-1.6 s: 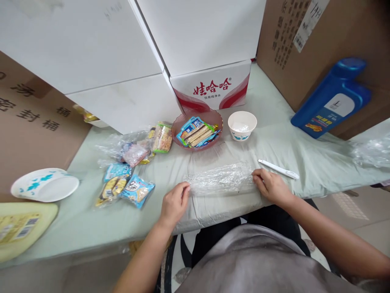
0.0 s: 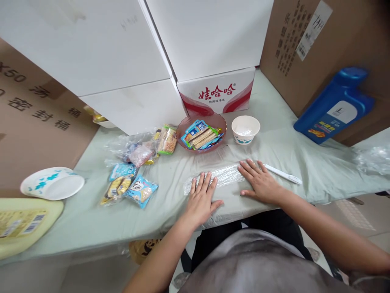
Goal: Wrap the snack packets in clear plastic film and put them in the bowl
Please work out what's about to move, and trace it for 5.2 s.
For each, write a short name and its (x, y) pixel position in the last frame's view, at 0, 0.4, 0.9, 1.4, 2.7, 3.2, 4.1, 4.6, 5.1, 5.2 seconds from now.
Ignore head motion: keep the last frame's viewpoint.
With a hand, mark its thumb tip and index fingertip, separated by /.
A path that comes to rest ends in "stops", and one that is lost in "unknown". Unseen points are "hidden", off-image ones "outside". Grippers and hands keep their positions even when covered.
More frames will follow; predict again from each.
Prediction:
clear plastic film sheet: (222, 177) (237, 192) (233, 181) (231, 183) (228, 180) (227, 178) (245, 124) hidden hidden hidden
white utility knife: (283, 173) (283, 173) (283, 173) (283, 173) (283, 173) (283, 173) (283, 173) (283, 173) (272, 171) (271, 171)
left hand: (222, 200)/(217, 178) (242, 216)/(241, 199) (235, 219)/(234, 189) (227, 195)/(230, 185) (224, 183)/(227, 162) (222, 175)/(222, 174) (210, 168)/(211, 163) (210, 169)/(210, 165) (139, 144)/(116, 137) (124, 143)/(97, 136)
right hand: (239, 195)/(236, 169) (267, 218)/(257, 219) (229, 169)/(228, 169) (223, 169)/(225, 168) (230, 175)/(227, 174) (227, 168)/(229, 168) (244, 127)/(241, 128) (246, 129)/(245, 131) (272, 180)/(270, 170) (272, 180)/(270, 170)

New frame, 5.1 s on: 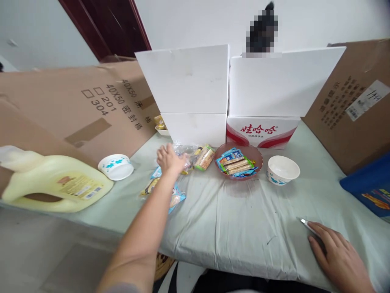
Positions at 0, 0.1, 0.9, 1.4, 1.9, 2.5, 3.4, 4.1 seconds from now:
clear plastic film sheet: (185, 160) (185, 160) (248, 204) (250, 209) (251, 209) (257, 204) (243, 206) (243, 221)
brown snack packet: (185, 162) (185, 162) (247, 204) (249, 208) (251, 209) (262, 206) (256, 208) (254, 208)
white utility knife: (310, 227) (309, 227) (309, 227) (305, 224) (302, 221) (308, 225) (319, 232) (319, 232)
left hand: (185, 155)/(172, 146) (174, 151)/(160, 141) (234, 203)/(246, 207) (243, 220)/(249, 197) (245, 217)/(249, 195) (227, 194)/(235, 197) (231, 188)/(230, 190) (228, 188)/(229, 185)
right hand: (309, 238)/(306, 224) (309, 239)/(306, 224) (311, 235)/(306, 223) (275, 225)/(262, 215) (295, 224)/(292, 210) (299, 212)/(299, 214) (265, 209)/(258, 200) (259, 221)/(252, 208)

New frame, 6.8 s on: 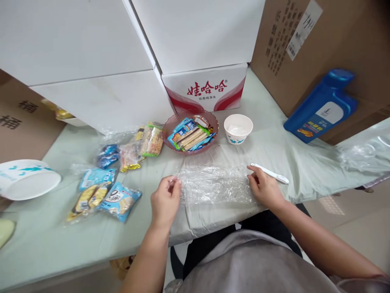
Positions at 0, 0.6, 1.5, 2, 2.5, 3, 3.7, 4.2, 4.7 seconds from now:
clear plastic film sheet: (214, 186) (216, 184) (217, 195) (218, 192) (220, 192) (227, 193) (222, 188) (223, 184) (222, 179)
left hand: (179, 182)/(176, 180) (194, 192)/(195, 180) (178, 206)/(181, 206) (181, 193)/(178, 185) (217, 210)/(214, 190) (236, 237)/(244, 211) (225, 212)/(227, 207) (222, 192)/(223, 190) (220, 197)/(223, 199)
right hand: (250, 176)/(247, 169) (239, 200)/(236, 179) (258, 196)/(251, 194) (254, 192)/(251, 181) (244, 210)/(239, 187) (257, 212)/(248, 215) (211, 173)/(213, 169) (214, 164)/(218, 160) (216, 165)/(220, 155)

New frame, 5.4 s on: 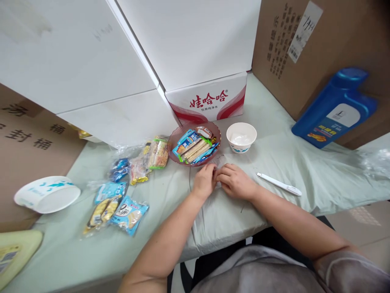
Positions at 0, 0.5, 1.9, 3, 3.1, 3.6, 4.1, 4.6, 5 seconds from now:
green-edged cracker packet: (158, 153) (158, 153) (156, 152) (226, 194) (231, 193) (227, 199) (233, 200) (234, 192) (228, 191)
clear plastic film sheet: (158, 151) (158, 151) (157, 151) (226, 193) (230, 192) (217, 197) (229, 228) (233, 227) (233, 227)
white utility knife: (280, 184) (280, 184) (265, 179) (262, 186) (281, 185) (285, 190) stops
left hand: (215, 172)/(216, 169) (207, 173)/(206, 173) (161, 160)/(154, 151) (224, 202)/(220, 185) (224, 202)/(222, 186) (208, 196)/(205, 189) (208, 245)/(212, 246) (225, 207)/(230, 191) (224, 207)/(223, 187)
right hand: (223, 178)/(218, 180) (222, 183)/(217, 183) (263, 191)/(261, 186) (243, 192)/(234, 189) (257, 186)/(247, 183) (237, 208)/(232, 190) (263, 233)/(261, 234) (244, 206)/(243, 178) (236, 205)/(232, 175)

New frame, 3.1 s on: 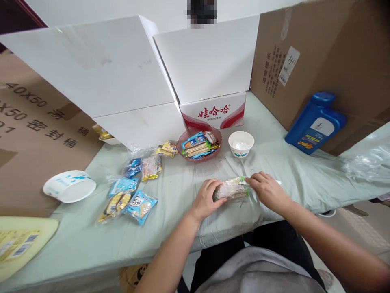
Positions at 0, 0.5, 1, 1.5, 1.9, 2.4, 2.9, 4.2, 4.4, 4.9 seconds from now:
green-edged cracker packet: (232, 189) (228, 191) (233, 191) (234, 189) (229, 189) (196, 141) (193, 142) stops
clear plastic film sheet: (231, 189) (220, 191) (230, 216) (233, 216) (233, 216) (233, 216) (233, 216) (230, 206) (233, 214) (229, 207)
left hand: (225, 198)/(223, 184) (212, 189)/(209, 185) (211, 227)/(215, 229) (226, 203)/(231, 188) (225, 203)/(224, 184) (192, 148)/(191, 135) (220, 201)/(223, 188) (207, 239)/(215, 236) (201, 228)/(206, 226) (199, 201)/(194, 196)
right hand: (254, 184)/(245, 182) (236, 202)/(233, 186) (258, 221)/(257, 224) (243, 202)/(242, 176) (235, 202)/(233, 175) (234, 201)/(231, 180) (233, 200)/(230, 179) (278, 237)/(261, 210) (276, 223)/(267, 222) (261, 194)/(259, 184)

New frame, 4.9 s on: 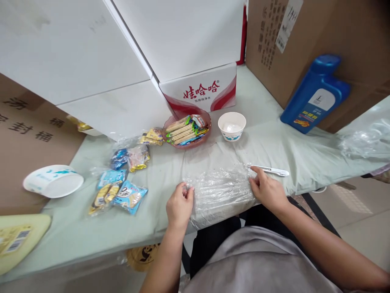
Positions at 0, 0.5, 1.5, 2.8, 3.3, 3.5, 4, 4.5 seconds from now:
clear plastic film sheet: (219, 192) (217, 189) (216, 188) (205, 189) (211, 188) (215, 188) (213, 187) (212, 183)
left hand: (190, 188)/(185, 183) (214, 199)/(210, 178) (185, 189)/(182, 183) (227, 211)/(231, 203) (210, 190)/(210, 188) (211, 191)/(213, 186) (207, 194)/(210, 177) (212, 192)/(212, 183)
right hand: (253, 178)/(251, 168) (226, 203)/(224, 176) (247, 178)/(248, 174) (201, 177)/(201, 172) (212, 183)/(207, 174) (233, 195)/(221, 194) (220, 187)/(219, 188) (215, 175)/(219, 175)

